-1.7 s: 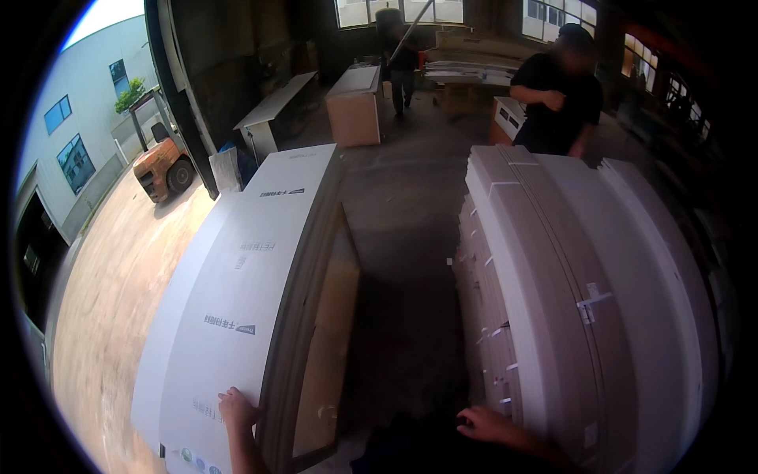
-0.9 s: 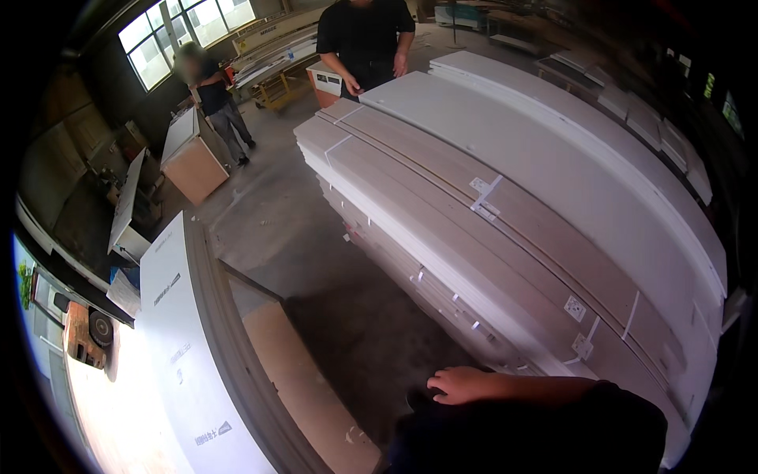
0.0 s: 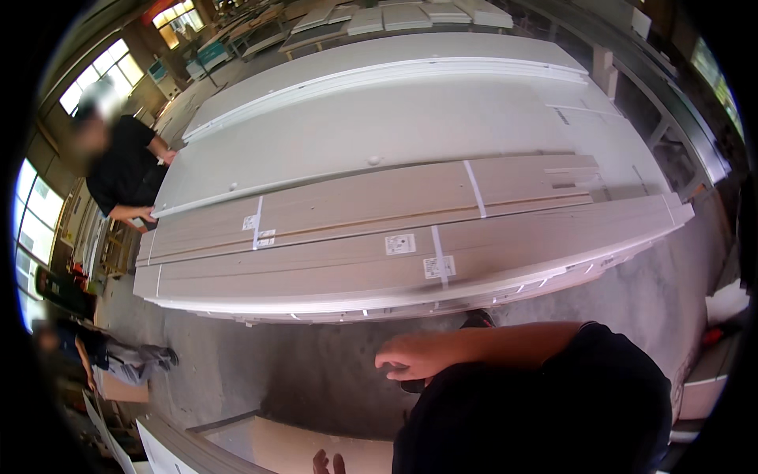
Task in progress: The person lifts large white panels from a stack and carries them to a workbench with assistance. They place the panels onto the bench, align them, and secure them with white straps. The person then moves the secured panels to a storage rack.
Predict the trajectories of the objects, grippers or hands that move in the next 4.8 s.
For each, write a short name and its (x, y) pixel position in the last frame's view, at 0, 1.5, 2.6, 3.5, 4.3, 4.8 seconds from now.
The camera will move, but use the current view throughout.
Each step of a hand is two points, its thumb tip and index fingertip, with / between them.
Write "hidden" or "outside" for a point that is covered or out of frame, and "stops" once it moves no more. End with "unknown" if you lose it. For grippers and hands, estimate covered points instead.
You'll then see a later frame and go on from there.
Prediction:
left hand: (339, 457)/(321, 452) (485, 340)/(459, 348) (493, 331)/(472, 339) (495, 345)/(473, 352) (500, 362)/(477, 367) (506, 371)/(486, 378)
right hand: (394, 378)/(385, 367) (531, 144)/(520, 125) (549, 135)/(551, 120) (532, 138)/(533, 120) (529, 135)/(529, 119) (515, 132)/(511, 124)

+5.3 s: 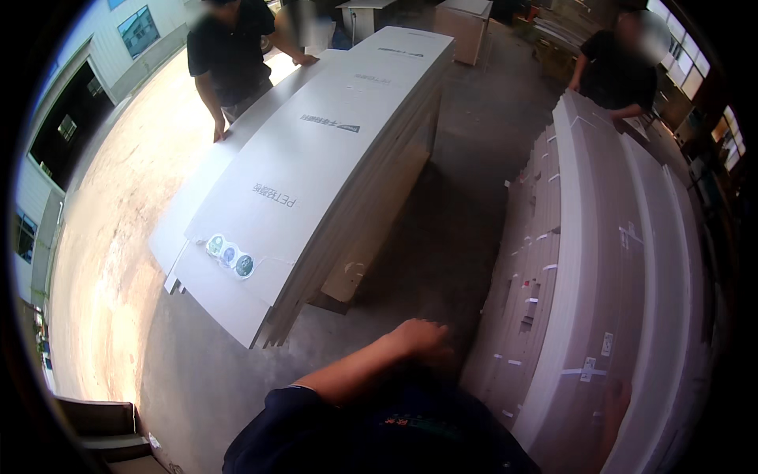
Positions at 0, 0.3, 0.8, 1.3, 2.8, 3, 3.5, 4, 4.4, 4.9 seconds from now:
left hand: (449, 353)/(440, 335) (367, 348)/(356, 349) (365, 322)/(365, 324) (376, 324)/(371, 323) (412, 332)/(406, 332) (375, 348)/(371, 349) (361, 361)/(357, 357) (351, 450)/(353, 454) (329, 452)/(334, 451) (269, 443)/(274, 443)
right hand: (610, 389)/(620, 380) (589, 336)/(601, 328) (596, 368)/(612, 360) (606, 390)/(621, 392) (610, 402)/(616, 407) (618, 378)/(631, 376) (481, 316)/(483, 297) (382, 351)/(375, 336) (311, 396)/(308, 384) (228, 396)/(230, 387)

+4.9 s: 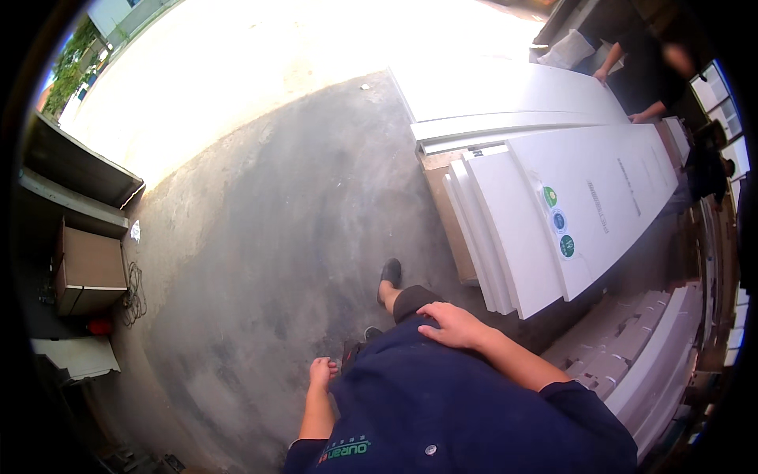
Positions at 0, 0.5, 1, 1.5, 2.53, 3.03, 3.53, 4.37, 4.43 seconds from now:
bundle of long white panels: (515, 97) (515, 97) (515, 97) (515, 97) (515, 97) (515, 97) (524, 105) (522, 115) (522, 117)
left hand: (328, 357)/(330, 359) (320, 216)/(315, 214) (443, 155)/(445, 122) (437, 153)/(440, 129) (404, 170)/(412, 163) (428, 152)/(435, 142) (410, 126)/(405, 121) (413, 78)/(403, 92) (415, 81)/(404, 96)
right hand: (423, 328)/(422, 314) (433, 202)/(430, 193) (471, 149)/(474, 149) (456, 127)/(464, 131) (369, 208)/(385, 213) (365, 225)/(381, 228) (399, 200)/(414, 203) (439, 156)/(442, 180) (440, 156)/(441, 179)

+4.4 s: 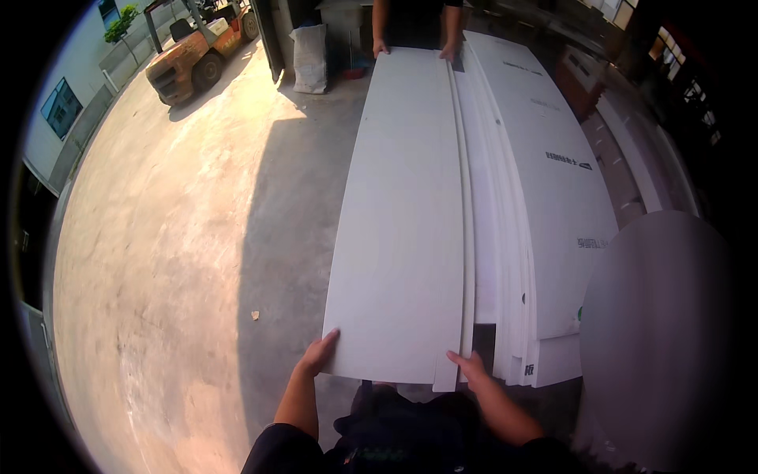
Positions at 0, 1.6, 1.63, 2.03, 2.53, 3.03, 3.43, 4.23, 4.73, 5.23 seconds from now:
bundle of long white panels: (404, 196) (352, 91) (354, 86) (368, 65) (385, 29) (423, 11) (456, 10) (518, 22) (547, 30) (574, 43)
left hand: (333, 330)/(337, 339) (232, 164)/(233, 187) (232, 157)/(233, 180) (257, 100)/(253, 122) (309, 43)/(305, 60) (360, 8)/(354, 22) (406, 3)/(401, 14) (473, 12)/(466, 19) (509, 22)/(502, 28) (540, 31)/(534, 35)
right hand: (449, 353)/(460, 351) (307, 219)/(335, 241) (305, 212)/(332, 235) (294, 141)/(306, 155) (314, 64)/(325, 75) (360, 29)/(366, 38) (405, 21)/(407, 31) (472, 20)/(471, 28) (511, 29)/(511, 36) (544, 39)/(544, 44)

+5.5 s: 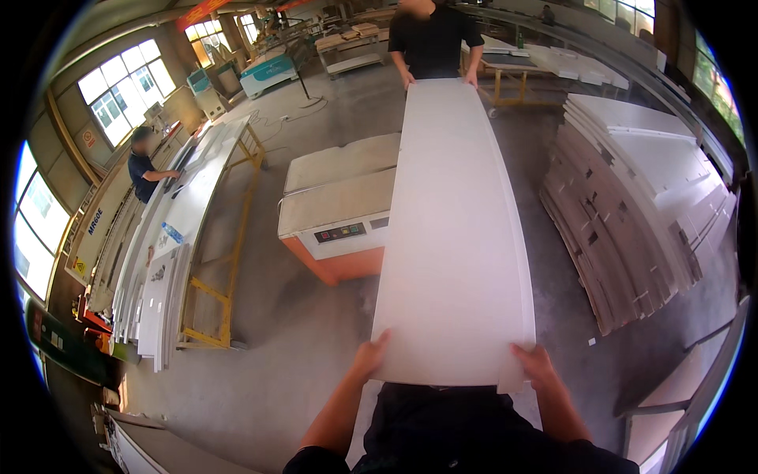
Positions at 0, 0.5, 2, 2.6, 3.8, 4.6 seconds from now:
bundle of long white panels: (451, 213) (380, 175) (384, 180) (377, 164) stops
left hand: (388, 331)/(382, 353) (330, 279)/(324, 302) (346, 243)/(347, 263) (348, 246)/(343, 264) (359, 237)/(357, 258) (353, 243)/(345, 261)
right hand: (512, 347)/(513, 347) (428, 289)/(434, 292) (427, 244)/(443, 230) (423, 241)/(433, 215) (439, 240)/(440, 213) (428, 246)/(438, 222)

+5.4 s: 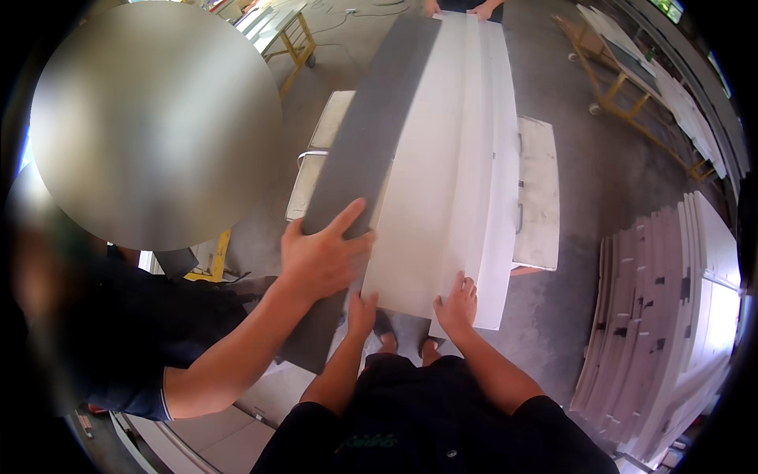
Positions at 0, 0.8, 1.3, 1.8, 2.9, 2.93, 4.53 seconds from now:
bundle of long white panels: (448, 154) (451, 155) (459, 159) (461, 159) (455, 170) (453, 170) (445, 175)
dark grey strip: (361, 154) (361, 154) (361, 154) (361, 154) (493, 216) stops
left hand: (380, 289)/(364, 285) (527, 249)/(511, 246) (524, 249)/(514, 249) (388, 283)/(394, 284) (375, 297)/(383, 297) (375, 297)/(382, 298) (383, 298)/(361, 294)
right hand: (441, 298)/(464, 272) (526, 313)/(526, 307) (482, 319)/(493, 304) (471, 332)/(495, 309) (487, 326)/(502, 310) stops

